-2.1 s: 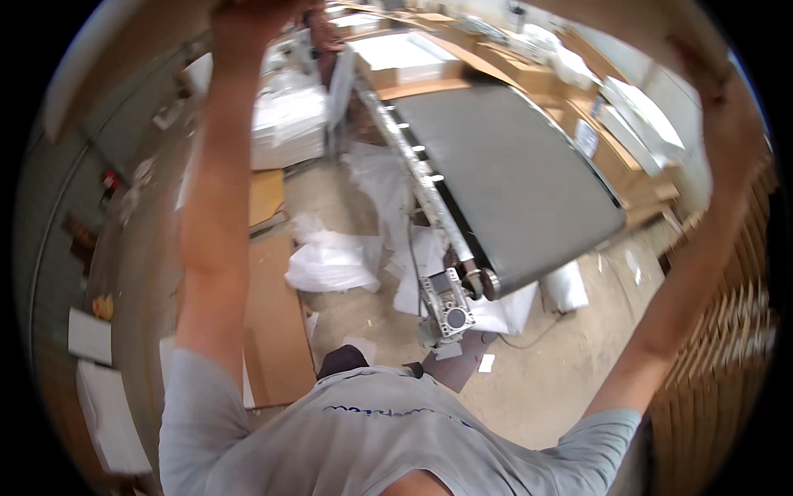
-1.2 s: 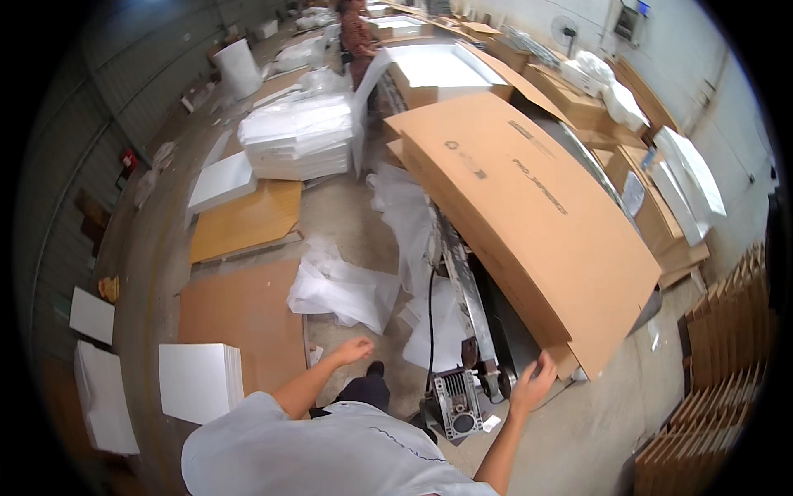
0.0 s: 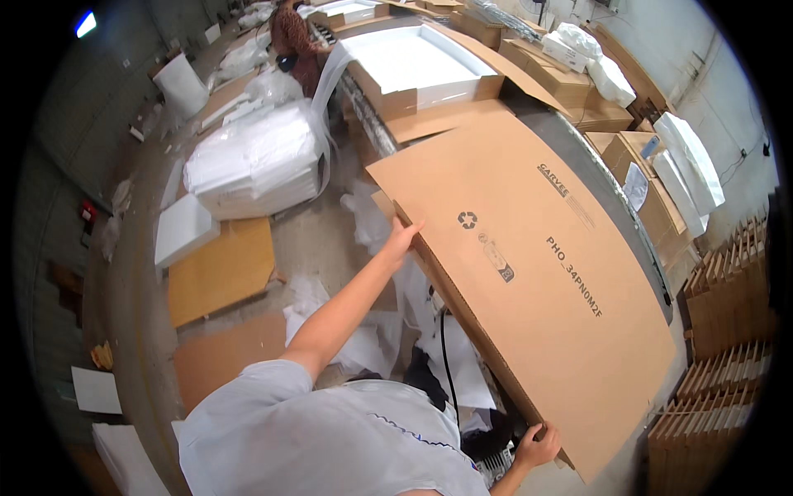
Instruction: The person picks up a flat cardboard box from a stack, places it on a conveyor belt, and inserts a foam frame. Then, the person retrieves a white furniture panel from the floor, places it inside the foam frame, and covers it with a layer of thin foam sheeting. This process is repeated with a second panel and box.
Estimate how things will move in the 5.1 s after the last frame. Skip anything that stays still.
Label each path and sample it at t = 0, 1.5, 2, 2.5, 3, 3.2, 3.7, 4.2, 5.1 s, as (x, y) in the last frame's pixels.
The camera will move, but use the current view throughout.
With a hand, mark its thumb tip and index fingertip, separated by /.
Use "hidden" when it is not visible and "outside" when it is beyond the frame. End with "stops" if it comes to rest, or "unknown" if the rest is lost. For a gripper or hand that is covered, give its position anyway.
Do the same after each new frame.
large flat cardboard box: (533, 267) (519, 262) (506, 269) (523, 253) (516, 231) stops
long white foam strip: hidden (489, 290) (489, 290) (495, 277) (479, 285) (466, 264) (473, 260) hidden hidden
left hand: (421, 216)/(405, 211) (412, 205)/(417, 197) (412, 201)/(418, 196) (405, 185)/(414, 179) (400, 240)/(399, 231) (368, 307)/(368, 303) (326, 390)/(328, 392) (296, 394)/(301, 396) (283, 403)/(287, 403)
right hand: (541, 424)/(546, 424) (635, 167)/(654, 161) (613, 190)/(615, 191) (518, 296)/(537, 276) (498, 307)/(506, 300) (491, 303)/(493, 300) (488, 274)/(488, 267) (255, 330)/(253, 317) (374, 333)/(380, 333)

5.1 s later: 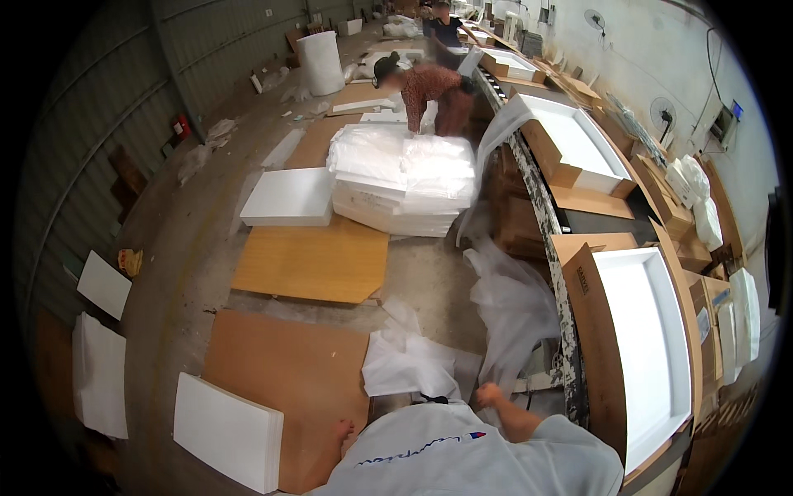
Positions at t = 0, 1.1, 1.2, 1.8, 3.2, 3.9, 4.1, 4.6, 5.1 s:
white furniture panel: (223, 432) (223, 432) (223, 432) (223, 432) (223, 432) (243, 433) (238, 429) (216, 420) (262, 411)
left hand: (345, 424)/(348, 425) (357, 438)/(357, 440) (358, 438)/(359, 441) (346, 430)/(344, 430) (263, 490)/outside (276, 470)/(286, 478) (270, 465)/(278, 470) (254, 464)/(265, 452) (282, 459)/(290, 451)
right hand: (472, 394)/(475, 395) (431, 395)/(432, 394) (432, 394)/(433, 392) (448, 393)/(451, 392) (252, 403)/(248, 389) (277, 408)/(284, 412) (267, 414)/(273, 416) (236, 387)/(240, 384) (239, 379)/(248, 377)

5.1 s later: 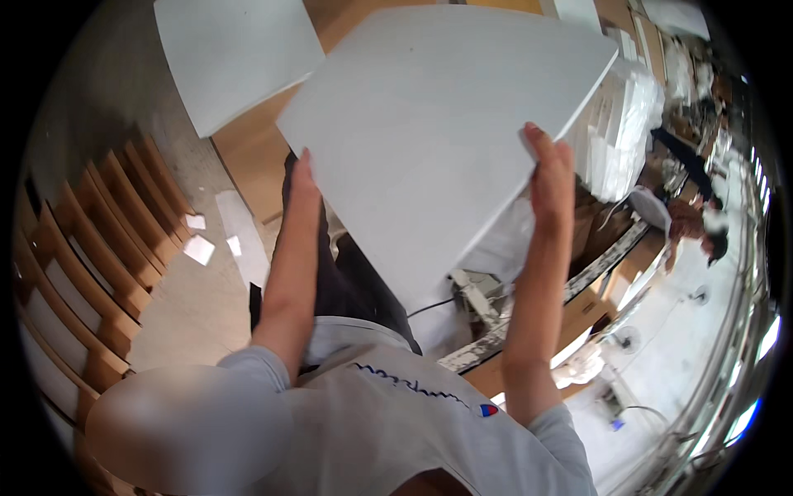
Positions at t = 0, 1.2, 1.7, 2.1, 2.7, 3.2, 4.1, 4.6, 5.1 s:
white furniture panel: (434, 136) (593, 413) (576, 382) (574, 369) (563, 362) (559, 379) (579, 353) (579, 353) hidden
left hand: (303, 145)/(315, 139) (596, 347)/(588, 349) (578, 344)/(572, 342) (576, 339)/(568, 337) (564, 355)/(573, 347) (560, 353)/(558, 353) (565, 335)/(572, 333) (435, 209)/(425, 206) (471, 192)/(463, 194)
right hand: (527, 136)/(519, 134) (520, 472)/(514, 468) (483, 419)/(476, 415) (484, 407)/(476, 404) (496, 401)/(492, 397) (505, 389)/(498, 393) (524, 368)/(522, 370) (510, 249)/(510, 244) (544, 203)/(545, 196)

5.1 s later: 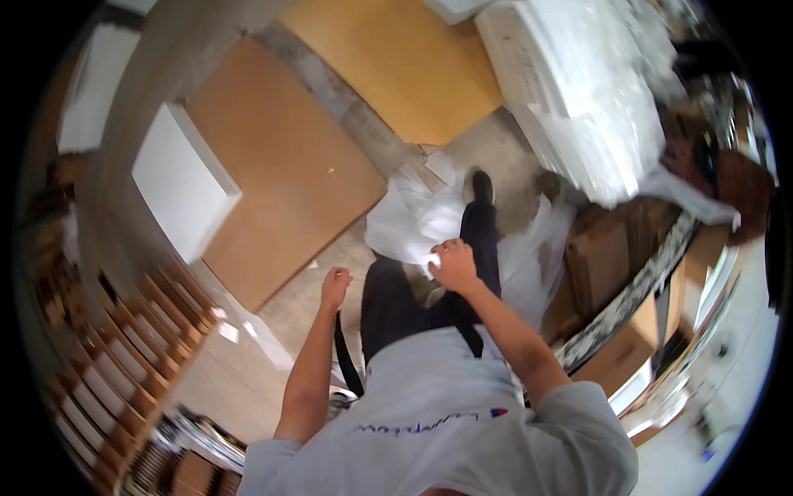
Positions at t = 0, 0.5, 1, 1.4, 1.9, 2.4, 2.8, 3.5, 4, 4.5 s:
thin white foam sheet: (415, 217) (419, 231) (412, 204) (399, 202) (410, 217) (430, 231) (427, 233) (417, 222) (410, 221) (402, 225)
left hand: (345, 272)/(347, 273) (398, 280)/(381, 282) (410, 229)/(405, 231) (365, 271)/(371, 268) (391, 286)/(397, 282) (417, 305)/(418, 281) (417, 306)/(418, 284) (408, 286)/(410, 267) (398, 279)/(400, 263) (404, 285)/(404, 278)
right hand: (432, 265)/(436, 253) (417, 257)/(420, 258) (418, 194)/(413, 195) (374, 227)/(378, 209) (406, 298)/(412, 297) (431, 309)/(433, 304) (428, 309)/(429, 305) (418, 285)/(421, 282) (410, 280)/(413, 277) (415, 282)/(420, 279)

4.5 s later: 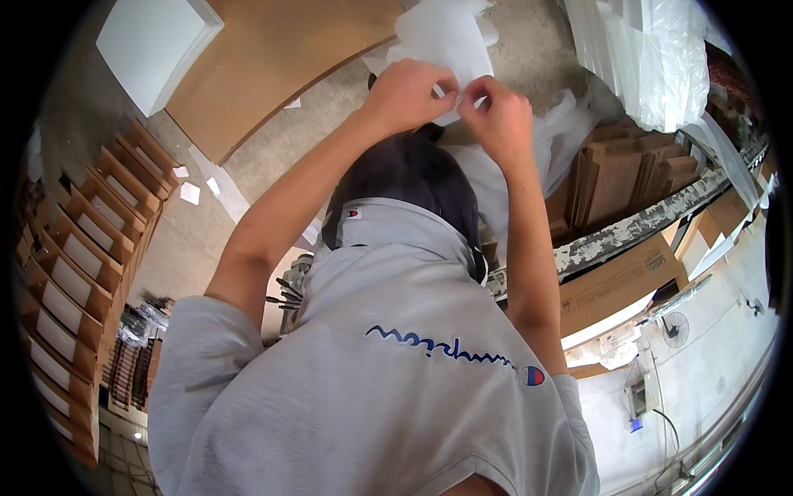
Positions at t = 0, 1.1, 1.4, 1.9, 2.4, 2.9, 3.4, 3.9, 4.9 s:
thin white foam sheet: (444, 43) (448, 56) (460, 69) (491, 111) (518, 164) (514, 85) (577, 154) (607, 259) (626, 323)
thin white foam sheet: hidden hidden hidden (411, 62) (357, 109) (241, 16) (124, 174) (319, 100) (445, 106)
left hand: (454, 99)/(453, 92) (439, 82)/(440, 82) (408, 47)/(409, 43) (386, 45)/(376, 18) (229, 116)/(215, 105) unknown
right hand: (468, 100)/(474, 99) (467, 83)/(468, 88) (522, 90)/(511, 87) (570, 153)/(580, 144) (598, 207)/(602, 199) (643, 222)/(642, 212) (622, 312)/(626, 305) (599, 359)/(614, 350) (593, 365)/(605, 367)

